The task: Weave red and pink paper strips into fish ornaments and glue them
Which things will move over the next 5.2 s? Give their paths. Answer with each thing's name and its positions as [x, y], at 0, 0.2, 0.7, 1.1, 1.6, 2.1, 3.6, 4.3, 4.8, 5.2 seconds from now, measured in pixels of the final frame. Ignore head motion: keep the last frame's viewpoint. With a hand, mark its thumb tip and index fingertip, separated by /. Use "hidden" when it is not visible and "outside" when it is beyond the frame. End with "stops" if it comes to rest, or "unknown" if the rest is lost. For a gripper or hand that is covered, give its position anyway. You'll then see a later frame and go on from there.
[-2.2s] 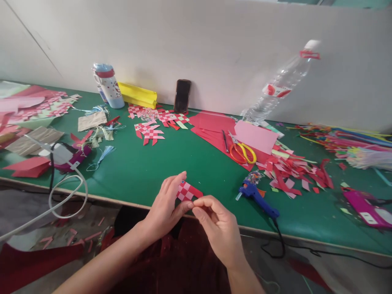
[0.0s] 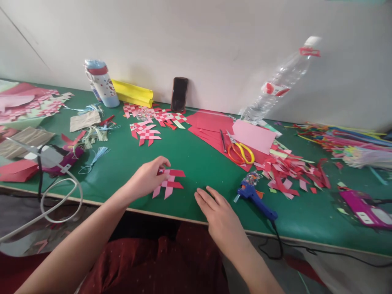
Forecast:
red and pink woven paper fish: [168, 180] [168, 169] [177, 157] [166, 146] [169, 151] [152, 134] [148, 133] [148, 131] [148, 134] [153, 136]
left hand: [166, 175]/[169, 169] [170, 163]/[169, 160] [178, 150]/[177, 147] [167, 138]/[163, 138] [171, 144]/[169, 144] [151, 129]/[148, 130] [149, 133]/[146, 128] [149, 135]/[144, 127] [150, 135]/[145, 128] [154, 137]/[150, 129]
right hand: [215, 212]/[194, 195] [210, 215]/[194, 202] [187, 156]/[187, 164] [197, 151]/[195, 155] [207, 147]/[205, 159] [188, 155]/[191, 153] [185, 167]/[200, 155] [178, 165]/[181, 153] [175, 228]/[172, 194] [235, 236]/[233, 227]

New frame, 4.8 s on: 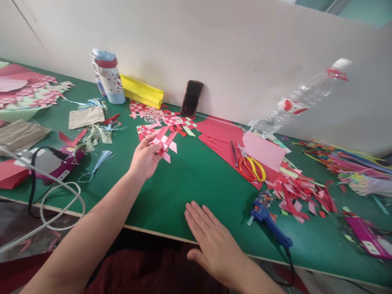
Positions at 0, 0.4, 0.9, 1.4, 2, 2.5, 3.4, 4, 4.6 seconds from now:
red and pink woven paper fish: [160, 143] [166, 146] [169, 150] [181, 159] [191, 161] [192, 165] [189, 167] stops
left hand: [163, 145]/[157, 135] [167, 148]/[162, 138] [170, 149]/[165, 140] [181, 156]/[179, 151] [196, 166]/[188, 156] [196, 166]/[191, 160] [186, 154]/[182, 162] [182, 150]/[178, 157] [193, 167]/[187, 158]
right hand: [186, 253]/[183, 213] [253, 269]/[248, 256] [158, 218]/[170, 186] unknown

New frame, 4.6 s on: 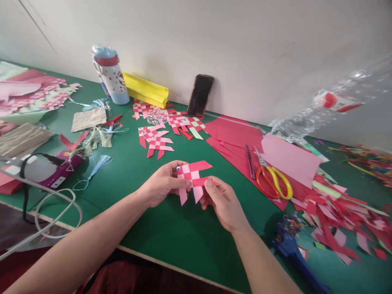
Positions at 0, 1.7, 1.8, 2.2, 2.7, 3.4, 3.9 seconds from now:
red and pink woven paper fish: [190, 177] [180, 171] [180, 171] [169, 162] [168, 157] stops
scissors with red and yellow handles: [271, 177] [276, 169] [276, 168] [231, 197] [204, 192] stops
left hand: [195, 183]/[190, 169] [185, 169]/[178, 164] [185, 169]/[178, 163] [175, 157]/[168, 153] stops
right hand: [203, 180]/[199, 190] [271, 172]/[278, 164] [272, 170]/[280, 162] [227, 197]/[235, 164] [202, 196]/[205, 173] [202, 197]/[203, 174] [201, 199]/[202, 177]

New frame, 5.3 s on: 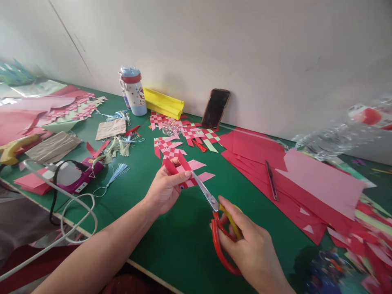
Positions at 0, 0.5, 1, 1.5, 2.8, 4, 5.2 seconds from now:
red and pink woven paper fish: [184, 173] [184, 174] [185, 173] [185, 173] [185, 173] [182, 172] [221, 210]
scissors with red and yellow handles: [219, 217] [219, 217] [219, 218] [220, 218] [220, 218] [231, 204] [252, 211]
left hand: [192, 171]/[183, 165] [192, 171]/[184, 165] [192, 172]/[183, 164] [193, 172]/[185, 165] [193, 172]/[184, 167] [187, 168]/[180, 162] [209, 196]/[206, 174]
right hand: [216, 221]/[218, 198] [216, 222]/[218, 199] [217, 223]/[218, 199] [215, 222]/[216, 201] [215, 223]/[216, 202] [226, 209]/[233, 190] [229, 220]/[224, 225]

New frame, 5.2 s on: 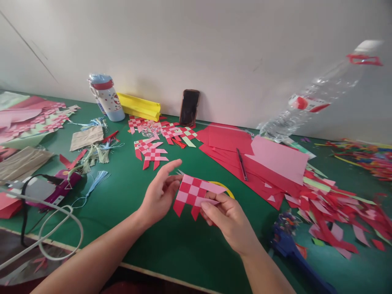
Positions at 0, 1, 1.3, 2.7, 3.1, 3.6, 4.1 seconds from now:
red and pink woven paper fish: [195, 194] [167, 172] [167, 170] [160, 167] stops
scissors with red and yellow handles: [219, 189] [204, 193] [207, 188] [199, 200] stops
left hand: [184, 183]/[181, 165] [169, 167]/[164, 156] [170, 168]/[163, 156] [163, 167]/[158, 148] stops
right hand: [201, 200]/[200, 206] [207, 198]/[206, 186] [209, 192]/[213, 181] [196, 210]/[197, 184] [196, 211]/[196, 186] stops

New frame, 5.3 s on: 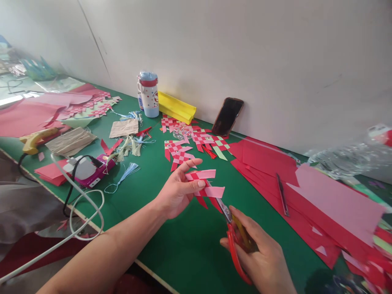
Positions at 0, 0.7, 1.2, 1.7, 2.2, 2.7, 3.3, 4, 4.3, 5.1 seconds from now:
red and pink woven paper fish: [200, 184] [199, 184] [200, 184] [200, 185] [200, 185] [200, 185] [200, 186] [201, 186] [200, 185] [207, 191]
scissors with red and yellow handles: [233, 229] [233, 230] [233, 230] [233, 231] [233, 230] [233, 230] [233, 230] [233, 229] [234, 228] [245, 219]
left hand: [206, 183]/[201, 161] [207, 182]/[201, 161] [206, 183]/[200, 161] [206, 183]/[199, 161] [207, 184]/[201, 162] [207, 184]/[200, 162] [206, 184]/[202, 163] [206, 184]/[202, 164] [205, 182]/[201, 162] [201, 188]/[201, 169]
right hand: [225, 236]/[228, 209] [227, 235]/[228, 209] [227, 234]/[227, 210] [226, 234]/[226, 211] [227, 232]/[226, 211] [226, 233]/[227, 211] [227, 232]/[228, 211] [228, 231]/[227, 211] [229, 230]/[229, 210] [243, 222]/[245, 209]

